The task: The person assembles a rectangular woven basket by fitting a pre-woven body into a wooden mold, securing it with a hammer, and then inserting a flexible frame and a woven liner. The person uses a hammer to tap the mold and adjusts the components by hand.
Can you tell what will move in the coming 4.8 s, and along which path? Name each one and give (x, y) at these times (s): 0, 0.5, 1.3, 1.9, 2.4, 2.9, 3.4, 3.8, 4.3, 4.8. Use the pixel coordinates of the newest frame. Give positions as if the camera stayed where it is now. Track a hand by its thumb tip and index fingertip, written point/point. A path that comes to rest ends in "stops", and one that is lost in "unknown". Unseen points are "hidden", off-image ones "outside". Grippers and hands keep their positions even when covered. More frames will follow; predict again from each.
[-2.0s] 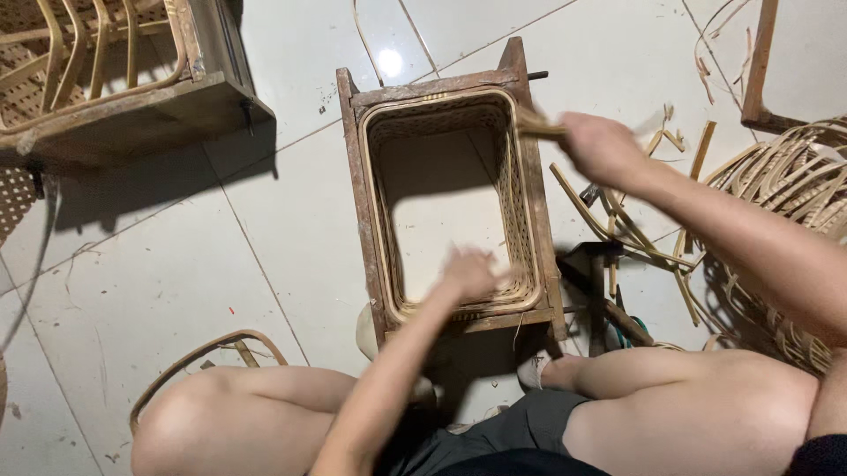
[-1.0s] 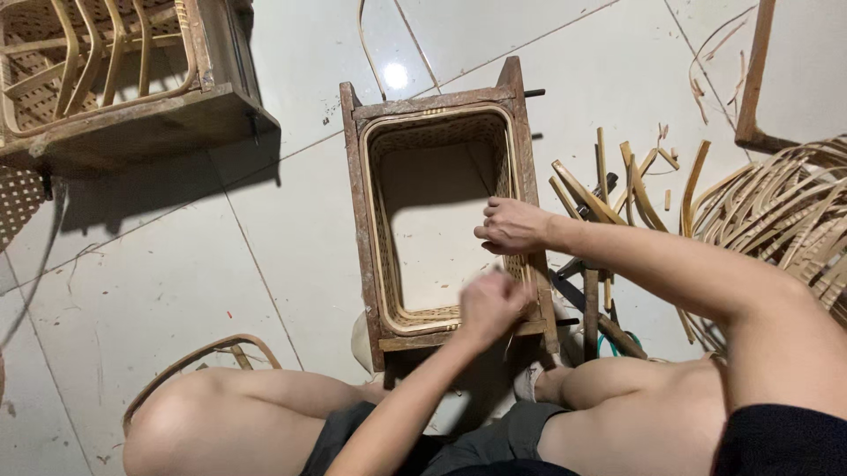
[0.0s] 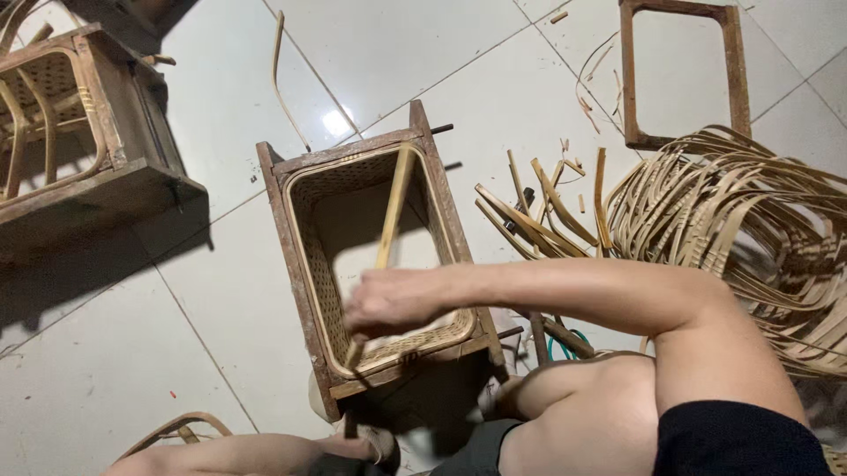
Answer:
wooden basket mold: (377, 258) (377, 258) (345, 270) (341, 264) (334, 266) (332, 233) (347, 231) (353, 237) (368, 236) (379, 240)
rectangular woven basket: (377, 258) (377, 258) (344, 272) (342, 265) (336, 267) (334, 232) (347, 230) (354, 236) (368, 235) (378, 238)
rectangular bamboo hoop: (390, 251) (485, 112) (576, 144) stops
dark metal socket wrench: hidden hidden hidden (538, 334) (503, 357) (492, 324) (504, 311) (511, 305) (514, 303) (533, 301)
left hand: outside (172, 310)/(197, 260) (326, 428)/(309, 398) (315, 441)/(311, 411) (306, 453)/(301, 427) (306, 414)/(302, 386) (324, 403)/(322, 378) (339, 406)/(330, 371) (350, 399)/(350, 380) (300, 342)/(293, 323)
right hand: (353, 342)/(367, 332) (492, 193)/(492, 191) (510, 210)/(510, 210) (532, 337)/(520, 315) (499, 373)/(497, 356) (488, 339)/(491, 332) (488, 323)/(487, 307) (498, 311)/(501, 311) (495, 320)/(495, 316) (530, 319)/(519, 301)

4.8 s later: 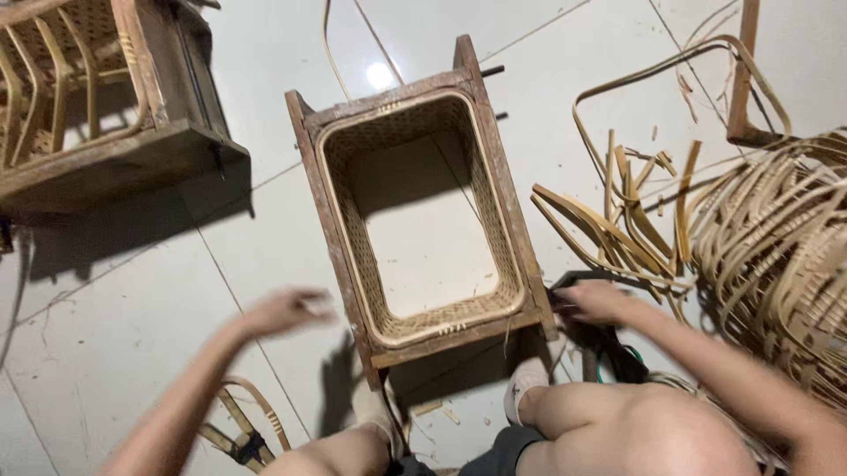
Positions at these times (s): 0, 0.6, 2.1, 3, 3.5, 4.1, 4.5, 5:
wooden basket mold: (421, 218) (417, 262) (449, 264) (357, 258) (357, 267) (380, 273) (402, 276) (432, 269)
rectangular woven basket: (420, 217) (416, 260) (448, 267) (358, 262) (358, 268) (382, 274) (405, 276) (432, 269)
dark metal socket wrench: (577, 299) (534, 78) (515, 92) (480, 96) (481, 91) (493, 95) (501, 93) (513, 99)
left hand: (333, 317)/(327, 294) (307, 129)/(311, 147) (328, 157)/(330, 165) (248, 161)/(245, 168) (251, 155)/(252, 161) (275, 157)/(279, 166) (298, 152)/(302, 164) (319, 149)/(323, 158)
right hand: (571, 318)/(560, 297) (504, 94)/(501, 85) (483, 131)/(501, 128) (440, 106)/(440, 107) (438, 115)/(435, 103) (449, 111)/(448, 97) (457, 105)/(464, 107) (471, 125)/(479, 121)

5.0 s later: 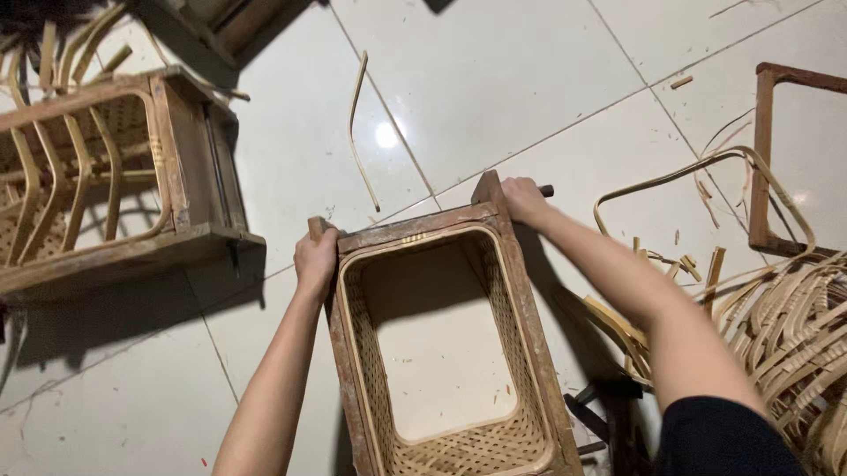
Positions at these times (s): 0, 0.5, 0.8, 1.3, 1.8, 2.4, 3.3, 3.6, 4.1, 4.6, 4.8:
wooden basket mold: (443, 354) (464, 361) (469, 353) (477, 350) (476, 344) (476, 340) (472, 351) (443, 357) (411, 355) (400, 351) (393, 350)
rectangular woven basket: (443, 354) (465, 361) (471, 355) (476, 352) (475, 346) (477, 341) (472, 352) (443, 359) (411, 357) (399, 352) (394, 351)
dark metal socket wrench: (532, 194) (541, 194) (546, 189) (541, 188) (541, 188) (541, 188) (541, 188) (531, 188) (519, 198) stops
curved bamboo strip: (352, 134) (352, 134) (352, 134) (352, 134) (351, 125) (337, 101) hidden hidden hidden hidden hidden
left hand: (335, 232)/(337, 238) (349, 229)/(345, 233) (357, 226)/(350, 230) (359, 226)/(353, 229) (362, 230)/(353, 230) (364, 222)/(357, 222) (357, 221)/(346, 224) (334, 227)/(334, 231) (305, 232)/(300, 238) (296, 233)/(287, 237) (293, 235)/(282, 235)
right hand: (486, 208)/(494, 203) (518, 212)/(513, 190) (503, 198)/(516, 199) (464, 134)/(456, 130) (385, 189)/(391, 185) (404, 179)/(405, 184) (533, 123)/(539, 117) (525, 206)/(509, 179) (494, 213)/(483, 189) (477, 174)/(468, 164) (472, 177)/(463, 170)

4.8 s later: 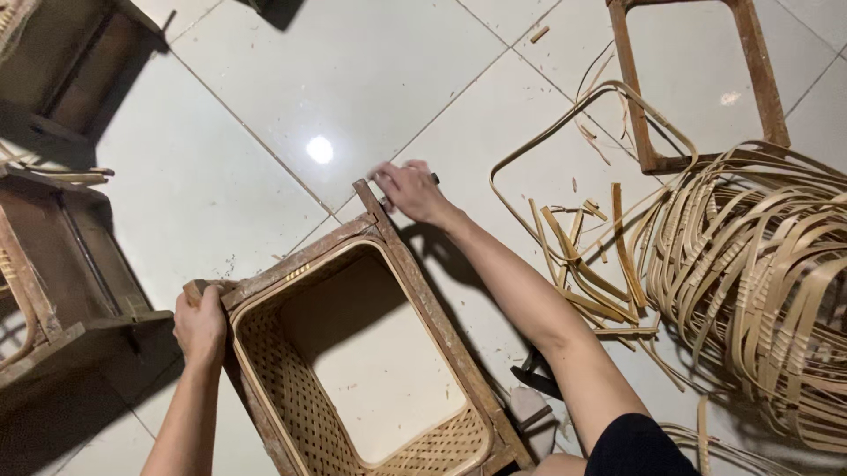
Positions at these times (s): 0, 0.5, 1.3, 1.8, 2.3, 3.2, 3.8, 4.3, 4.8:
wooden basket mold: (357, 370) (360, 370) (358, 369) (358, 370) (362, 373) (375, 373) (390, 370) (396, 355) (381, 324)
rectangular woven basket: (359, 370) (360, 370) (358, 369) (359, 370) (362, 373) (376, 371) (389, 369) (396, 355) (382, 324)
dark metal socket wrench: (413, 190) (411, 188) (410, 185) (410, 191) (411, 186) (288, 170) (302, 214) (539, 259) (561, 396)
left hand: (215, 292)/(207, 294) (215, 290)/(205, 294) (213, 287)/(185, 291) (214, 288)/(200, 291) (217, 287)/(208, 293) (230, 276)/(218, 269) (238, 265)/(240, 266) (292, 393)/(269, 365) outside/(366, 467)
right hand: (374, 181)/(367, 175) (378, 184)/(369, 177) (375, 185)/(367, 178) (375, 175)/(366, 168) (376, 177)/(370, 170) (304, 160)/(313, 176) (318, 206)/(305, 205) (533, 273)/(522, 252) (554, 427)/(528, 383)

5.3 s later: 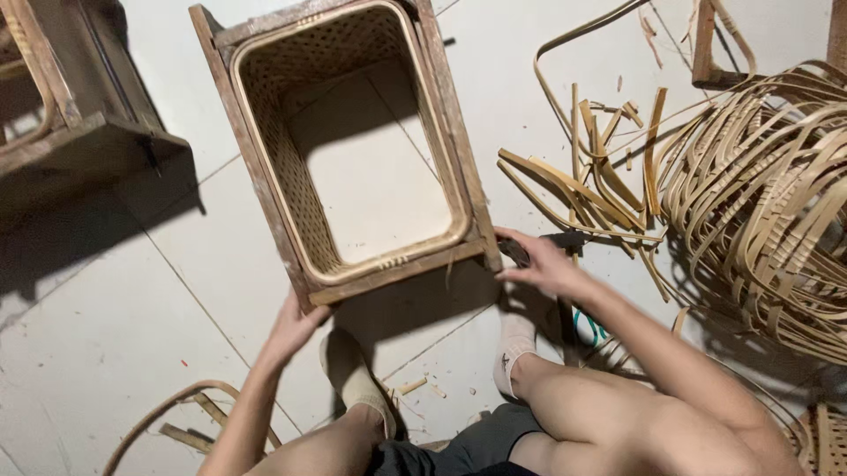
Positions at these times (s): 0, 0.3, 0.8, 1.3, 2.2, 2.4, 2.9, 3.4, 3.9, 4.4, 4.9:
wooden basket mold: (349, 145) (333, 129) (324, 132) (324, 133) (344, 134) (343, 132) (330, 135) (319, 133) (318, 133) (322, 135) (330, 135)
rectangular woven basket: (349, 143) (334, 128) (325, 130) (325, 130) (344, 131) (343, 130) (330, 132) (319, 131) (318, 131) (322, 132) (330, 132)
dark metal socket wrench: (519, 253) (530, 236) (496, 243) (491, 242) (509, 236) (509, 237) (510, 234) (505, 237) (503, 244) (523, 237) (547, 229)
left hand: (330, 310)/(314, 277) (308, 294)/(299, 293) (295, 300)/(292, 309) (296, 300)/(293, 311) (319, 281)/(292, 268) (318, 282)/(292, 268) (309, 286)/(288, 280) (296, 289)/(279, 281) (294, 290)/(279, 284) (296, 293)/(285, 284) (302, 290)/(292, 279)
right hand: (507, 277)/(496, 236) (518, 247)/(510, 225) (476, 269)/(487, 261) (480, 255)/(489, 257) (495, 234)/(485, 220) (497, 229)/(485, 218) (488, 237)/(480, 218) (477, 238)/(469, 224) (474, 259)/(468, 233) (507, 253)/(500, 230) (495, 271)/(481, 232)

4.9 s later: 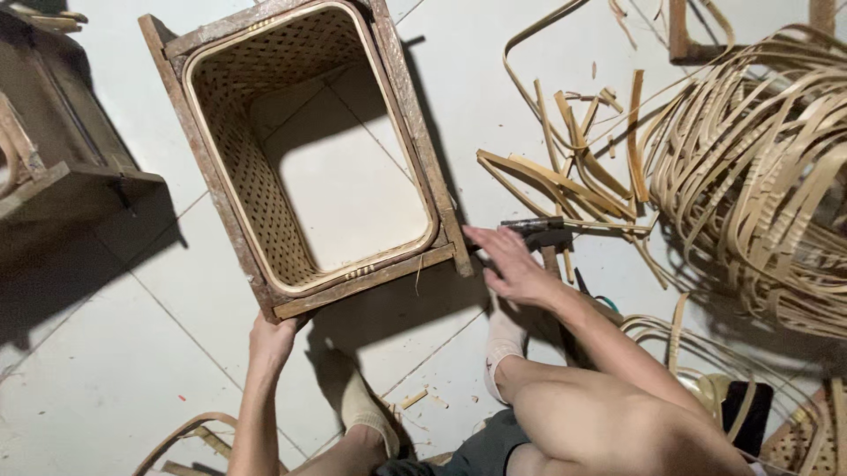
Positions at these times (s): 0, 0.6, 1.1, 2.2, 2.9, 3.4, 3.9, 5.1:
wooden basket mold: (310, 151) (318, 149) (333, 150) (329, 147) (351, 132) (353, 132) (349, 134) (364, 147)
rectangular woven basket: (310, 148) (319, 146) (339, 146) (333, 143) (354, 126) (355, 125) (350, 126) (365, 141)
black-bladed knife with wooden handle: (557, 288) (557, 288) (557, 288) (574, 286) (367, 345) (339, 318) (337, 329) (229, 12)
left hand: (298, 310)/(288, 299) (313, 318)/(290, 281) (328, 323)/(301, 276) (324, 282)/(332, 267) (351, 257)/(354, 245) (345, 254)/(354, 244) (348, 258)/(347, 250) (429, 253)/(415, 240)
right hand: (490, 272)/(470, 234) (457, 274)/(473, 216) (484, 257)/(496, 212) (591, 287)/(582, 262) (439, 260)/(398, 251) (413, 242)/(385, 243) (413, 244)/(378, 248) outside

